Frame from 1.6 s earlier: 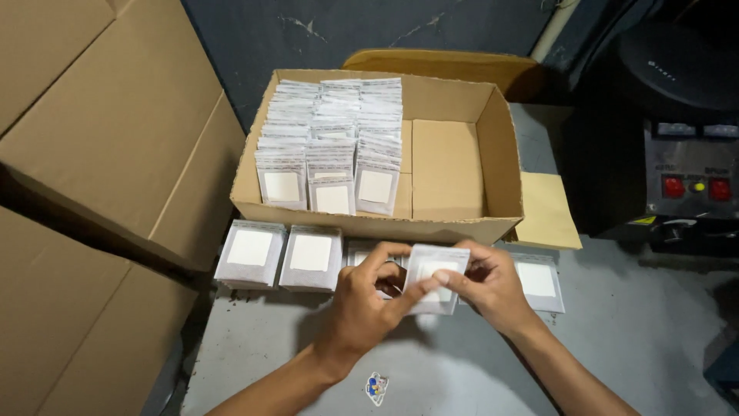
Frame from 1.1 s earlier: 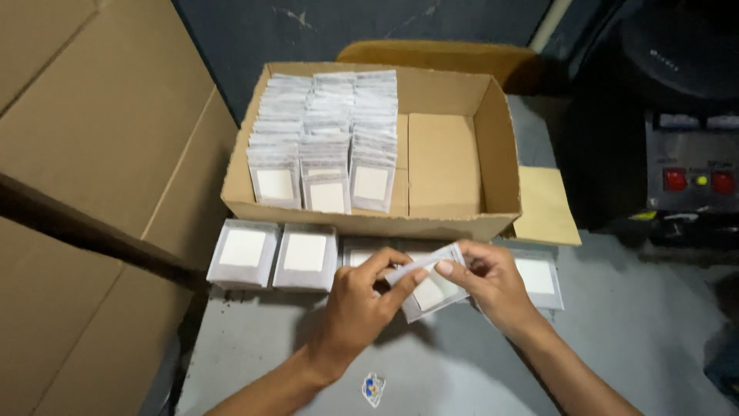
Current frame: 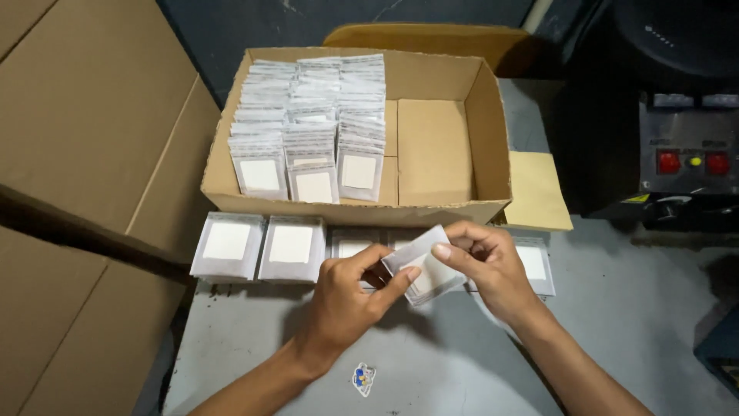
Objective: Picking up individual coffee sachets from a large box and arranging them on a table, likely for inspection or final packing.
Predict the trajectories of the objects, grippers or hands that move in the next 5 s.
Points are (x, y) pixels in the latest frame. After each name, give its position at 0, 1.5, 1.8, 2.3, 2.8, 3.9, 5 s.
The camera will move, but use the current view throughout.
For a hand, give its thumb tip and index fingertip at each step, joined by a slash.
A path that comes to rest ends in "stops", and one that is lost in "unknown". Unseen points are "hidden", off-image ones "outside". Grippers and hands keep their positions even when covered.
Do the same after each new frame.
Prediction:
white coffee sachet: (424, 266) (416, 279) (419, 255) (408, 253) (414, 268) (407, 240) (416, 283)
left hand: (415, 271)/(398, 267) (411, 272)/(401, 259) (405, 265)/(395, 269) (398, 258)/(392, 265) (404, 264)/(398, 278) (411, 269)/(403, 277) (407, 260)/(395, 290)
right hand: (437, 249)/(431, 252) (420, 257)/(422, 255) (426, 264)/(428, 233) (421, 271)/(424, 229) (430, 264)/(434, 264) (422, 273)/(426, 227) (420, 267)/(422, 230)

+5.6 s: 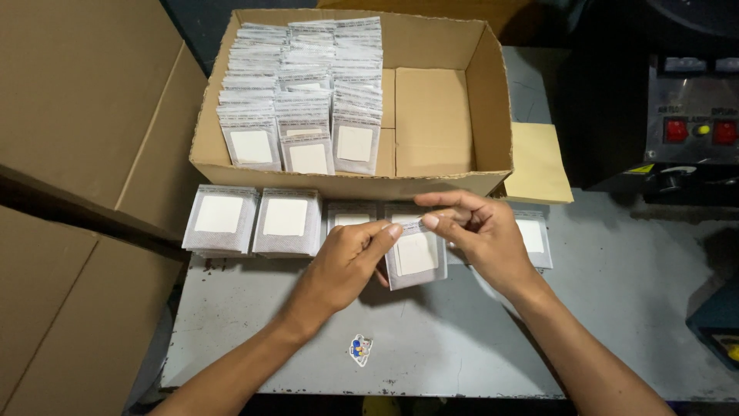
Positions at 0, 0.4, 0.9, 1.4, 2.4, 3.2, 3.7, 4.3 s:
white coffee sachet: (415, 254) (415, 248) (419, 217) (421, 208) (424, 198) (367, 232) (358, 230) (351, 239)
left hand: (398, 226)/(399, 264) (392, 220)/(399, 258) (403, 240)/(403, 232) (409, 243)/(400, 231) (365, 200)/(353, 221) (331, 207)/(324, 218) (325, 206)/(319, 221) (331, 203)/(322, 218)
right hand: (426, 225)/(421, 199) (428, 222)/(431, 186) (439, 202)/(444, 163) (432, 221)/(437, 166) (443, 204)/(437, 193) (378, 244)/(386, 210) (365, 240)/(372, 206) (332, 260)/(328, 236)

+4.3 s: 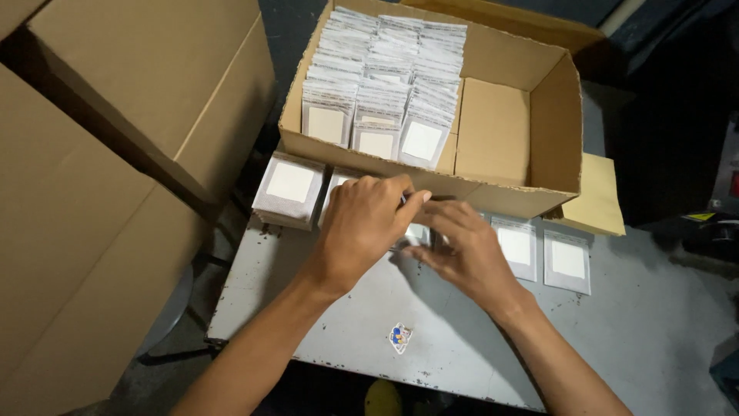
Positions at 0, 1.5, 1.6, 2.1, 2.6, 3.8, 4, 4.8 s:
white coffee sachet: (375, 144) (375, 144) (375, 144) (375, 144) (375, 144) (375, 144) (373, 143) (445, 134)
left hand: (420, 192)/(404, 205) (434, 189)/(425, 184) (436, 176)/(422, 181) (411, 141)/(403, 159) (373, 140)/(381, 124) (359, 150)/(362, 121) (356, 152)/(360, 124) (412, 153)/(388, 114)
right hand: (403, 246)/(404, 222) (510, 189)/(509, 199) (509, 185)/(512, 191) (511, 191)/(513, 190) (523, 192)/(521, 180) (383, 150)/(401, 129) (381, 149)/(397, 127) (485, 135)/(486, 130)

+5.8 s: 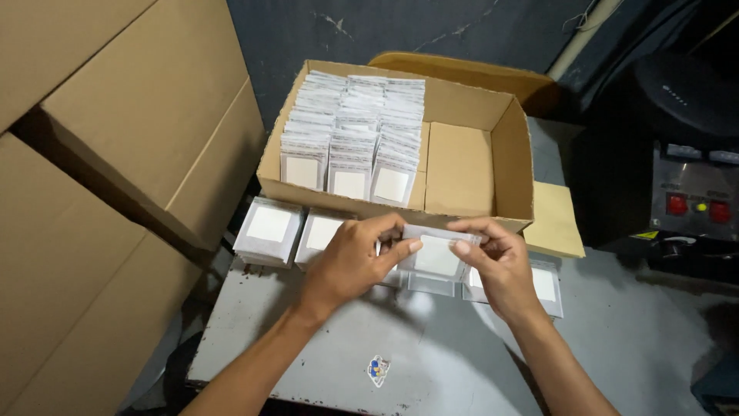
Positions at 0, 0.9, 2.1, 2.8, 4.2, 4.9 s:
white coffee sachet: (438, 254) (439, 260) (429, 268) (434, 270) (418, 240) (430, 266)
left hand: (416, 247)/(406, 244) (425, 266)/(413, 257) (430, 266)/(415, 262) (427, 278)/(416, 271) (419, 242)/(408, 234) (422, 256)/(423, 256)
right hand: (453, 243)/(452, 226) (442, 246)/(442, 243) (438, 247)/(436, 246) (444, 246)/(444, 247) (440, 246)/(438, 250) (440, 252)/(441, 253)

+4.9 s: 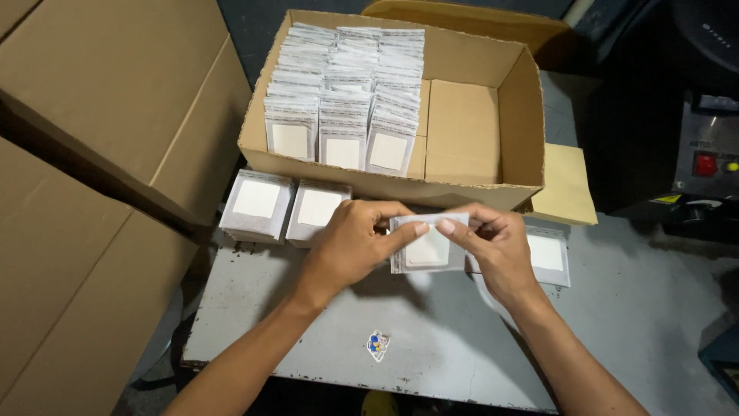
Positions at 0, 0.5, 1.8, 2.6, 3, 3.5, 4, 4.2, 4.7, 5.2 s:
white coffee sachet: (428, 243) (423, 230) (446, 216) (435, 217) (422, 224) (429, 217) (420, 203) (432, 219) (438, 214) (431, 220)
left hand: (420, 230)/(421, 230) (417, 214)/(418, 216) (413, 204)/(422, 204) (419, 230)/(414, 179) (429, 232)/(409, 172) (418, 230)/(412, 179) (414, 215)/(400, 198) (428, 240)/(412, 215) (429, 240)/(416, 218) (423, 224)/(408, 238)
right hand: (440, 225)/(442, 226) (440, 218)/(439, 220) (440, 231)/(452, 210) (456, 217)/(469, 176) (428, 246)/(427, 223) (419, 252)/(416, 213) (442, 220)/(431, 237) (432, 228)/(433, 215) (436, 220)/(435, 202) (427, 241)/(439, 219)

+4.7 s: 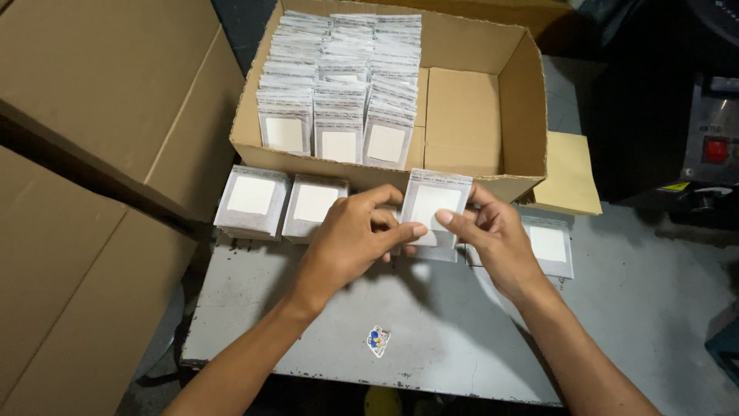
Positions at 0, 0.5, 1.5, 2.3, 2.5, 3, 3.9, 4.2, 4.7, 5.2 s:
white coffee sachet: (435, 208) (428, 214) (432, 214) (450, 194) (431, 203) (437, 194) (432, 212) (424, 213) (425, 198) (429, 198)
left hand: (426, 236)/(413, 213) (419, 220)/(405, 234) (421, 215)/(406, 244) (426, 239)/(414, 230) (423, 233)/(417, 213) (420, 224)/(407, 197) (405, 201)/(403, 219) (398, 196)/(396, 210) (407, 213)/(401, 190) (409, 229)/(405, 189)
right hand: (433, 215)/(433, 196) (425, 236)/(437, 213) (446, 210)/(443, 202) (471, 184)/(467, 174) (447, 209)/(450, 185) (460, 206)/(463, 174) (463, 195)/(454, 204) (446, 211)/(444, 197) (432, 235)/(440, 184) (437, 223)/(439, 191)

